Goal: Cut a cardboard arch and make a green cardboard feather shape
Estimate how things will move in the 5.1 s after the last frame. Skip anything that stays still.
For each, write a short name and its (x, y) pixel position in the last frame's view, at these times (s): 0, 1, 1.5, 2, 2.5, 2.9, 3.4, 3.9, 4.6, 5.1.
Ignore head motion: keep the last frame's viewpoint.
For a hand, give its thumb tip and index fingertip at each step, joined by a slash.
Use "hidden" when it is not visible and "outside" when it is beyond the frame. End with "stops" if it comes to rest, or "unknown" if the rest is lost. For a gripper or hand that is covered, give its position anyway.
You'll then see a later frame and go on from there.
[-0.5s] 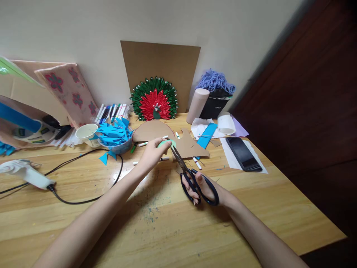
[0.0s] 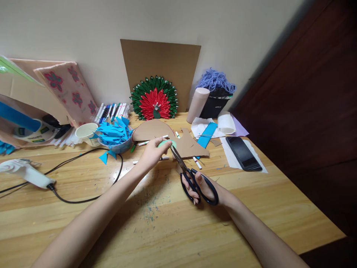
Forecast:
black-handled scissors: (189, 176) (188, 176) (188, 176) (186, 174) (185, 173) (183, 174) (184, 177) (200, 160) stops
green cardboard feather piece: (169, 144) (168, 144) (169, 144) (168, 144) (168, 144) (168, 144) (167, 143) (180, 156) (182, 166) (178, 161)
left hand: (173, 141)/(169, 149) (173, 141)/(170, 148) (173, 142)/(169, 150) (172, 142)/(168, 150) (171, 142)/(167, 150) (171, 141)/(169, 148) (167, 139)/(166, 147) (180, 154)/(183, 156) (186, 159)/(186, 166) (180, 155)/(182, 159)
right hand: (200, 174)/(187, 188) (200, 174)/(188, 189) (200, 174)/(188, 189) (190, 175)/(186, 187) (185, 175)/(187, 188) (181, 177)/(184, 188) (192, 180)/(182, 191) (185, 160)/(184, 159) (183, 162)/(186, 165) (187, 160)/(189, 163)

